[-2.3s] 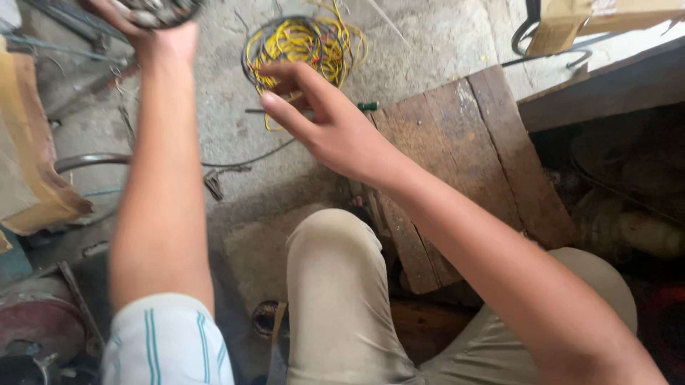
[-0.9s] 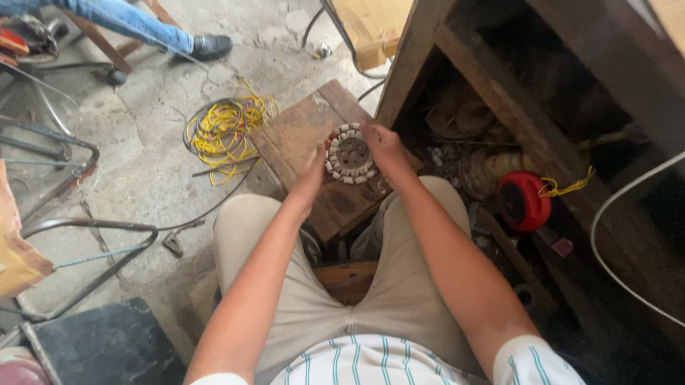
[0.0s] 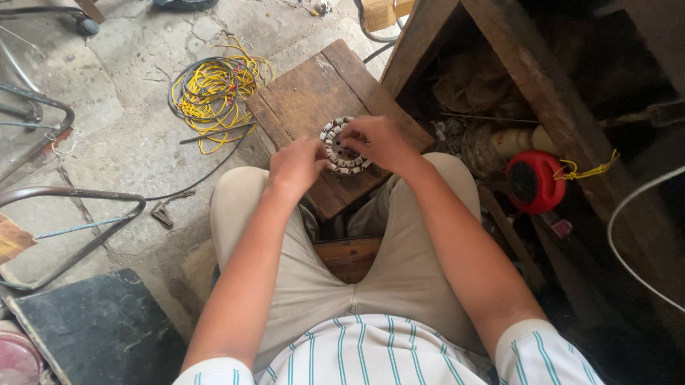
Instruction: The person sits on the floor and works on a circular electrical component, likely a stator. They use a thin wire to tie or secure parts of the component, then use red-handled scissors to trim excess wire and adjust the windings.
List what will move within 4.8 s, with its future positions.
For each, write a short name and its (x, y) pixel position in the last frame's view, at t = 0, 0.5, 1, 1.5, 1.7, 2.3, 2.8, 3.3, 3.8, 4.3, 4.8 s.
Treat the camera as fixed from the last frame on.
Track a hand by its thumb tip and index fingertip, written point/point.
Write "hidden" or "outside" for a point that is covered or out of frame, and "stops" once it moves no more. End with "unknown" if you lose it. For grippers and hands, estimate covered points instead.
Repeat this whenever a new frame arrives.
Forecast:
round wound motor stator: (346, 145) (346, 138) (344, 135) (338, 149) (333, 160) (360, 141) (362, 144) (363, 149) (365, 153) (442, 136) (419, 148)
left hand: (326, 166)/(321, 158) (324, 160)/(321, 151) (330, 152)/(320, 146) (326, 171)/(321, 163) (324, 166)/(322, 167) (364, 132)/(368, 126) (396, 109)/(399, 107) (387, 106)/(393, 109) (367, 150)/(370, 146) (404, 152)/(394, 143) (385, 163)/(377, 156)
right hand: (345, 143)/(343, 136) (340, 165)/(338, 158) (333, 164)/(336, 154) (331, 155)/(335, 148) (334, 155)/(337, 150) (357, 129)/(364, 132) (351, 128)/(352, 123) (356, 133)/(354, 121) (371, 138)/(362, 126) (486, 137)/(477, 128) (455, 199)/(448, 193)

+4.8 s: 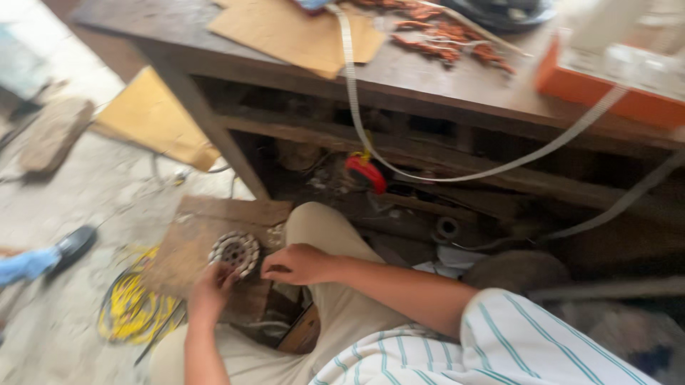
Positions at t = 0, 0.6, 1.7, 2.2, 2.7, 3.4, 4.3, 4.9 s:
round wound motor stator: (234, 255) (195, 248) (195, 248) (195, 248) (186, 240) stops
red-handled scissors: hidden outside (171, 264) (191, 277) (209, 284) (196, 285) (207, 273) (205, 268)
left hand: (236, 273)/(229, 272) (165, 253)/(175, 246) (202, 270)/(190, 265) (176, 285)/(174, 272) (181, 264)/(179, 259) stops
right hand: (267, 278)/(266, 274) (254, 295)/(254, 288) (207, 272)/(200, 267) (217, 276)/(233, 284) (233, 289)/(256, 288) (223, 279)/(249, 287) (243, 271)/(255, 250) (241, 264)/(253, 246)

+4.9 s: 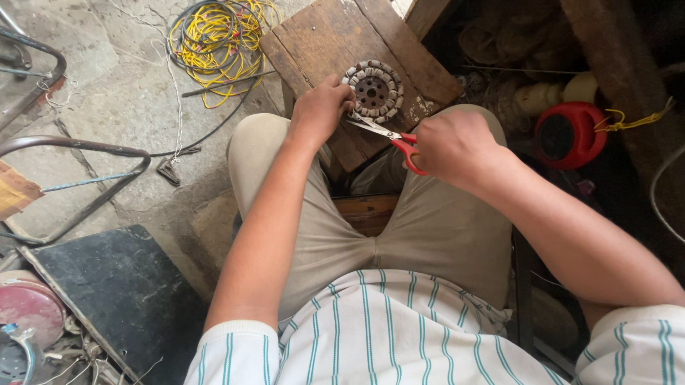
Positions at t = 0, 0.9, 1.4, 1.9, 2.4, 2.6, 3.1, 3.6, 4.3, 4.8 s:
red-handled scissors: (398, 138) (410, 113) (408, 106) (404, 95) (393, 101) (392, 99) (392, 97) (386, 96) (381, 99) (399, 112)
right hand: (413, 161)/(439, 154) (436, 106)/(438, 98) (438, 99)/(441, 90) (432, 82)/(429, 76) (422, 93)/(410, 79) (417, 89)/(409, 79) (413, 85)/(404, 73) (408, 86)/(400, 75) (400, 76)/(390, 60) (407, 101)/(397, 95)

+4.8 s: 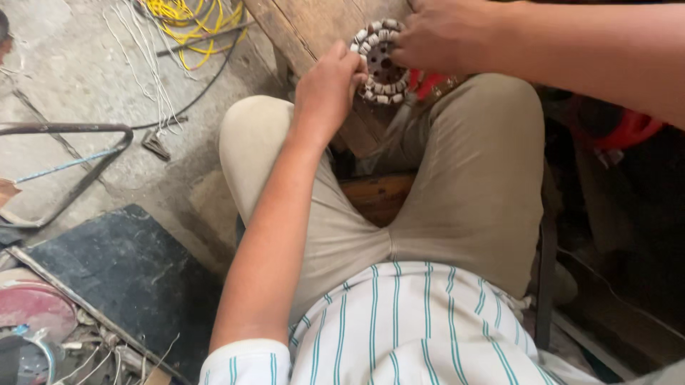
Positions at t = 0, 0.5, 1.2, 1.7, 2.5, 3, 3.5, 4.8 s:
round wound motor stator: (383, 62) (385, 66) (390, 72) (386, 70) stops
red-handled scissors: (421, 88) (443, 111) (470, 124) (441, 115) (422, 127) (419, 127) (418, 131) (433, 157)
left hand: (363, 78)/(360, 73) (365, 80)/(359, 76) (356, 94)/(365, 80) (369, 107)/(360, 103) (364, 111)/(358, 106) (372, 110)/(359, 102) (363, 112)/(358, 104) (293, 48)/(318, 51)
right hand: (432, 74)/(419, 66) (450, 142)/(476, 121) (460, 157)/(471, 149) (424, 143)/(428, 143) (408, 158)/(419, 154) (405, 159)/(418, 154) (405, 161)/(417, 155) (435, 186)/(463, 178)

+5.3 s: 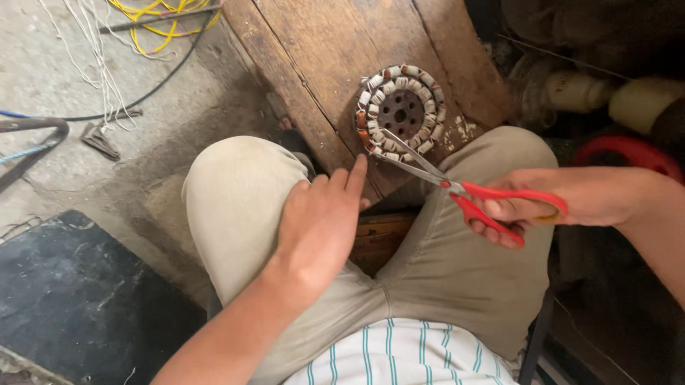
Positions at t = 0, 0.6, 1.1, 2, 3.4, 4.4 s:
red-handled scissors: (458, 189) (452, 179) (455, 177) (459, 177) (458, 158) (421, 159)
left hand: (366, 198)/(357, 159) (366, 208)/(363, 153) (367, 207)/(361, 146) (356, 205)/(363, 146) (380, 216)/(362, 191) (382, 138)/(373, 126)
right hand: (482, 203)/(483, 231) (475, 191)/(495, 228) (480, 185)/(495, 224) (480, 191)/(500, 222) (475, 183)/(488, 176) (410, 189)/(417, 187)

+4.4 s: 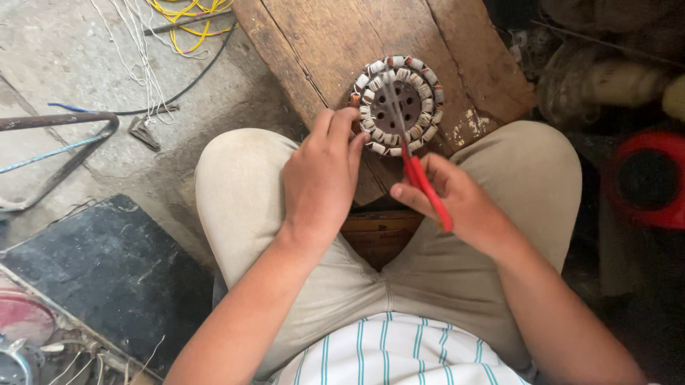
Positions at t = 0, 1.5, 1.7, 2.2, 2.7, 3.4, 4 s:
round wound motor stator: (398, 106) (405, 107) (397, 107) (371, 106) (385, 104) (392, 102) (374, 100)
red-handled scissors: (409, 158) (438, 188) (443, 189) (411, 194) (460, 81) (442, 74) (442, 74)
left hand: (363, 136)/(355, 124) (368, 111)/(367, 109) (345, 95)/(348, 93) (316, 99)/(322, 88) (357, 145)/(345, 118) (353, 113)/(347, 110) (334, 105)/(331, 94)
right hand: (396, 188)/(406, 187) (439, 215)/(482, 208) (443, 224)/(488, 216) (403, 226)/(436, 234) (456, 128)/(498, 113) (425, 124)/(430, 112) (351, 149)/(351, 133)

